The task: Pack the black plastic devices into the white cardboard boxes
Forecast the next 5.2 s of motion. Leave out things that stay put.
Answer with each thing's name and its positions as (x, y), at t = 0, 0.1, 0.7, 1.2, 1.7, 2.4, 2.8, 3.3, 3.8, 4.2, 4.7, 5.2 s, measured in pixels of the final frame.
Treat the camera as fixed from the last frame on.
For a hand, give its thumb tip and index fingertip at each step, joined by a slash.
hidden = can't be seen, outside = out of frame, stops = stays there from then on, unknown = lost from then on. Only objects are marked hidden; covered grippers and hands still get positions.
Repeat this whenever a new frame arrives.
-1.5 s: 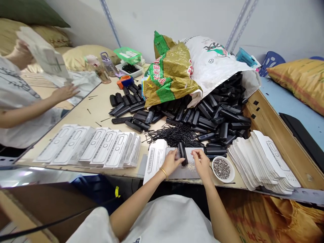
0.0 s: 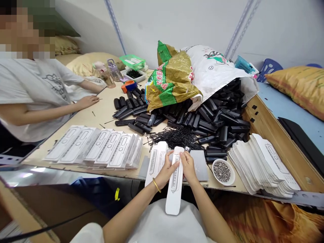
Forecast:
black plastic device: (187, 149) (187, 149) (187, 149) (187, 149) (183, 156) (179, 148) hidden hidden hidden hidden hidden hidden
white cardboard box: (175, 180) (175, 180) (172, 181) (170, 178) (165, 139) (175, 156) (180, 153) (186, 153) (184, 153) (183, 156) (184, 160) (96, 139)
right hand: (180, 153)/(179, 159) (181, 153)/(181, 155) (181, 152)/(181, 152) (182, 153)/(180, 153) (179, 162)/(173, 158) (191, 140)/(189, 141) (192, 144)/(190, 146) (194, 152)/(188, 151) (184, 146)/(187, 143) (185, 155)/(184, 153) (190, 159)/(187, 154) (211, 157)/(209, 157)

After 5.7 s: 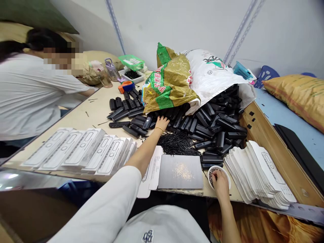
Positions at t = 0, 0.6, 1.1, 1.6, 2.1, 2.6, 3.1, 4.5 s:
black plastic device: hidden (175, 157) (171, 162) (171, 164) (171, 164) (184, 171) (180, 157) (180, 157)
white cardboard box: (151, 172) (151, 172) (151, 172) (151, 172) (151, 172) (151, 172) (146, 170) (172, 197)
left hand: (167, 122)/(171, 122) (174, 150)/(173, 150) (167, 156)/(168, 157) (168, 158)/(170, 158) (169, 158)/(170, 157) (188, 175)/(188, 168) (154, 170)/(148, 159) (181, 177)/(171, 157)
right hand: (213, 174)/(212, 175) (199, 167)/(199, 167) (186, 166)/(184, 167) (185, 170)/(184, 167) (186, 171)/(184, 174) (206, 169)/(204, 168) (157, 159)/(157, 155) (181, 162)/(182, 163)

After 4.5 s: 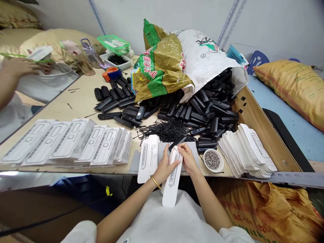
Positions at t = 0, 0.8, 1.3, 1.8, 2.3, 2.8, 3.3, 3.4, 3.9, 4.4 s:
black plastic device: (177, 142) (173, 146) (190, 136) (170, 146) (176, 145) hidden hidden hidden hidden hidden
white cardboard box: (173, 175) (155, 145) (170, 152) (169, 147) (177, 143) (172, 146) (172, 148) (173, 149) (95, 135) (89, 139)
left hand: (179, 161)/(168, 144) (169, 151)/(165, 141) (175, 156)/(174, 142) (176, 149)/(169, 136) (183, 149)/(176, 133) (179, 151)/(174, 138) (177, 152)/(173, 138) (177, 153)/(172, 139) (122, 129)/(115, 119) (165, 141)/(165, 134)
right hand: (178, 147)/(179, 148) (175, 149)/(169, 145) (197, 135)/(200, 125) (187, 139)/(184, 139) (192, 132)/(195, 123) (175, 141)/(175, 141) (173, 153)/(170, 145) (173, 154)/(171, 145) (190, 147)/(188, 147) (210, 159)/(210, 160)

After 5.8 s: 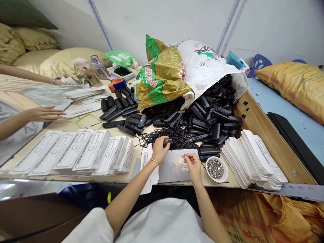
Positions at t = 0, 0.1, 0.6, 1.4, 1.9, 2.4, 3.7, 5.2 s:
black plastic device: (168, 142) (167, 145) (166, 144) (171, 156) (170, 156) (180, 154) (178, 143) (180, 149)
white cardboard box: (147, 163) (147, 163) (147, 163) (147, 163) (147, 163) (147, 163) (168, 173) (158, 153)
left hand: (167, 144)/(169, 141) (167, 148)/(169, 143) (161, 148)/(165, 143) (167, 149)/(170, 147) (165, 149)/(166, 148) (184, 153)/(179, 144) (173, 159)/(169, 146) (160, 159)/(157, 145)
right hand: (185, 156)/(185, 156) (186, 157)/(186, 157) (190, 156)/(190, 156) (186, 162)/(184, 163) (183, 164)/(183, 162) (196, 155)/(195, 154) (172, 149)/(169, 153) (180, 153)/(182, 144)

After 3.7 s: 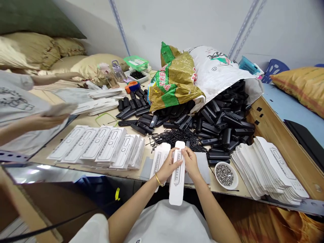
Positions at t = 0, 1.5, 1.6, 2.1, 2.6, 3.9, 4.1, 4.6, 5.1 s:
black plastic device: (188, 144) (189, 150) (190, 152) (175, 156) (182, 153) hidden hidden hidden hidden
white cardboard box: (177, 173) (167, 153) (167, 155) (172, 159) (182, 155) (186, 158) (183, 158) (181, 161) hidden
left hand: (183, 159)/(178, 146) (169, 159)/(167, 145) (167, 163)/(167, 149) (178, 166)/(180, 149) (186, 162)/(183, 145) (188, 165)/(187, 153) (188, 162)/(181, 146) (180, 162)/(176, 149) unknown
right hand: (182, 149)/(179, 153) (189, 155)/(191, 146) (191, 159)/(189, 150) (185, 145)/(186, 147) (200, 140)/(198, 141) (192, 153)/(191, 155) (186, 157)/(185, 157) (191, 161)/(187, 156) (215, 161)/(214, 160)

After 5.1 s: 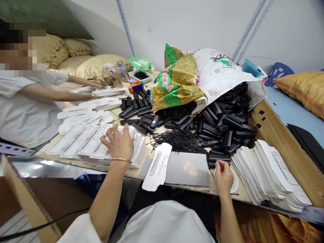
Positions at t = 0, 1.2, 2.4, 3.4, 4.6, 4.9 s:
black plastic device: hidden (175, 144) (178, 154) (175, 155) stops
right hand: (215, 163)/(214, 162) (222, 171)/(223, 174) (193, 162)/(191, 162) (189, 164)/(187, 165) (187, 168)/(184, 168) (190, 168)/(186, 170)

